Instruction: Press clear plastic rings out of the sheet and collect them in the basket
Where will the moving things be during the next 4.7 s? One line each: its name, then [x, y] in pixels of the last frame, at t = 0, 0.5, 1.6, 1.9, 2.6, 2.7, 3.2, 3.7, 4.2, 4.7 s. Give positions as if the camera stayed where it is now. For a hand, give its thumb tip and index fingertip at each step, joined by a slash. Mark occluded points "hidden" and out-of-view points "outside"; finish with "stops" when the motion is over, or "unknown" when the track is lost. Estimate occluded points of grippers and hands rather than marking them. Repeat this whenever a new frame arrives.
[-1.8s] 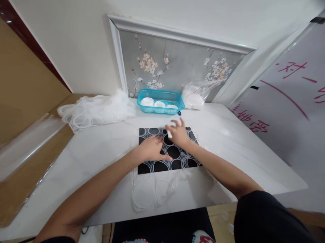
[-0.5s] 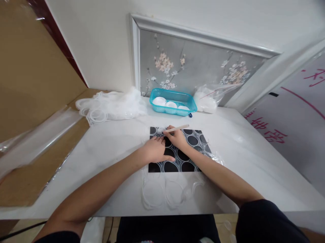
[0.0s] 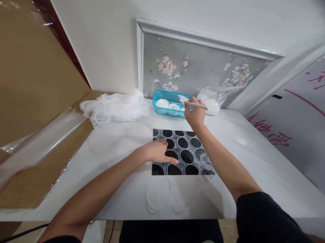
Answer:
white pen-shaped craft tool: [196, 105] [163, 129] [240, 123] [202, 126] [173, 140] [173, 140] [172, 139] [191, 107] [231, 135] [261, 138]
translucent sheet of pre-cut rings: [178, 166] [177, 167] [180, 165] [179, 165] [178, 166] [178, 166] [178, 166] [178, 166] [182, 164] [184, 162]
left hand: [177, 161]/[168, 142] [171, 159]/[162, 140] [164, 151]/[160, 140] unknown
right hand: [180, 107]/[179, 109] [158, 134]/[162, 135] [229, 126]/[231, 128] [189, 131]/[189, 131] [159, 147]/[159, 148] [159, 147]/[159, 147] [159, 147]/[158, 147] [177, 104]/[174, 106] [211, 133]/[208, 136] [241, 129]/[235, 130]

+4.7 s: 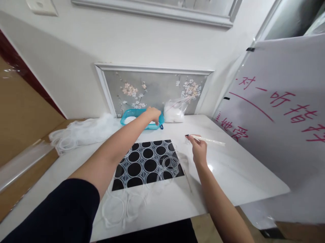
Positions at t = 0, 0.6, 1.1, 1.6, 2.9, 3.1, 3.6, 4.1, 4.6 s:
white pen-shaped craft tool: [206, 140] [208, 142] [211, 146] [183, 142] [138, 175] [164, 127] [160, 153] stops
left hand: [157, 124]/[157, 119] [175, 117]/[174, 111] [173, 144]/[177, 133] [127, 173]/[131, 167] [128, 186]/[132, 173] [127, 185]/[132, 173] [148, 183]/[148, 167] [148, 189]/[148, 169] [148, 188]/[149, 170]
right hand: [190, 135]/[189, 136] [192, 136]/[192, 136] [195, 136]/[195, 137] [166, 142]/[165, 144] [136, 165]/[132, 166] [158, 133]/[156, 132] [149, 158]/[148, 161] stops

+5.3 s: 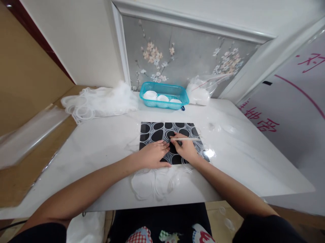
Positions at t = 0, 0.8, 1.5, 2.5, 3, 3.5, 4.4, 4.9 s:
white pen-shaped craft tool: [185, 139] [200, 133] [226, 120] [197, 136] [208, 118] [208, 121] [222, 106] [193, 123]
left hand: [171, 167]/[170, 148] [184, 160]/[182, 144] [191, 154]/[187, 144] [198, 157]/[193, 141] [196, 141]/[193, 129] [194, 142]/[190, 132] [195, 145]/[191, 132] [183, 144]/[179, 132]
right hand: [172, 142]/[168, 143] [186, 135]/[184, 138] [213, 120]/[210, 121] [199, 135]/[194, 131] [198, 120]/[195, 123] [194, 122]/[192, 125] [215, 111]/[213, 110] [182, 126]/[180, 128]

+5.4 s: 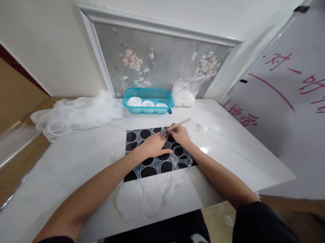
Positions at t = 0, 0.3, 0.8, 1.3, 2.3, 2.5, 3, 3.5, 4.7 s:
white pen-shaped craft tool: [179, 124] [185, 114] [175, 124] [177, 126] [183, 120] [191, 119] [180, 124] [178, 127] [183, 117]
left hand: [173, 153]/[168, 139] [173, 151]/[168, 141] [169, 132]/[165, 129] [167, 127]/[163, 132] [170, 138]/[168, 133] [173, 146]/[170, 140] [172, 151]/[167, 139] [172, 153]/[167, 139] [159, 145]/[156, 137]
right hand: [169, 129]/[169, 131] [177, 118]/[177, 119] [169, 127]/[171, 129] [170, 128]/[172, 131] [184, 116]/[183, 118] [176, 121]/[176, 123] [169, 131]/[171, 133] [169, 132]/[168, 133] [173, 115]/[171, 116]

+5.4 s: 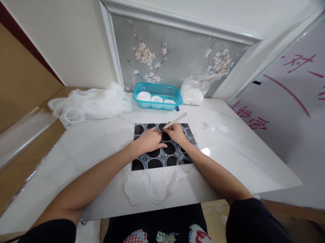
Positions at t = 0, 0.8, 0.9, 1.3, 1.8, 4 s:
white pen-shaped craft tool: [175, 121] [171, 115] [165, 121] [164, 125] [163, 128] [170, 106]
left hand: [166, 146]/[161, 136] [163, 152]/[157, 134] [160, 152]/[152, 135] [157, 151]/[150, 138] [157, 153]/[149, 139] [154, 150]/[150, 143]
right hand: [164, 128]/[165, 130] [161, 120]/[161, 122] [154, 127]/[153, 129] [152, 132]/[152, 134] [152, 134]/[150, 135] [153, 112]/[154, 114]

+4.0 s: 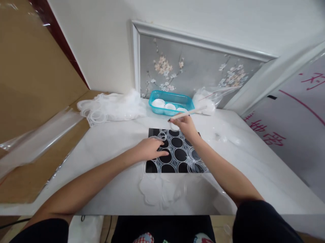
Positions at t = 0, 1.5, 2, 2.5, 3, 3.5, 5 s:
white pen-shaped craft tool: [188, 113] [323, 154] [239, 129] [213, 118] [195, 126] [199, 134] [206, 141]
translucent sheet of pre-cut rings: [175, 163] [269, 126] [242, 148] stops
small bunch of white plastic rings: [174, 126] [286, 140] [232, 136] [197, 126] [180, 116] [190, 131] [207, 127]
left hand: [169, 153]/[164, 146] [281, 108]/[273, 101] [212, 138]/[207, 131] [204, 133]/[196, 138] [187, 112]/[177, 120] [199, 135]/[188, 140] [224, 133]/[217, 131]
right hand: [171, 117]/[171, 120] [304, 135]/[299, 139] [241, 125]/[239, 127] [201, 122]/[204, 126] [189, 141]/[191, 142] [207, 123]/[191, 140] [197, 149]/[194, 154]

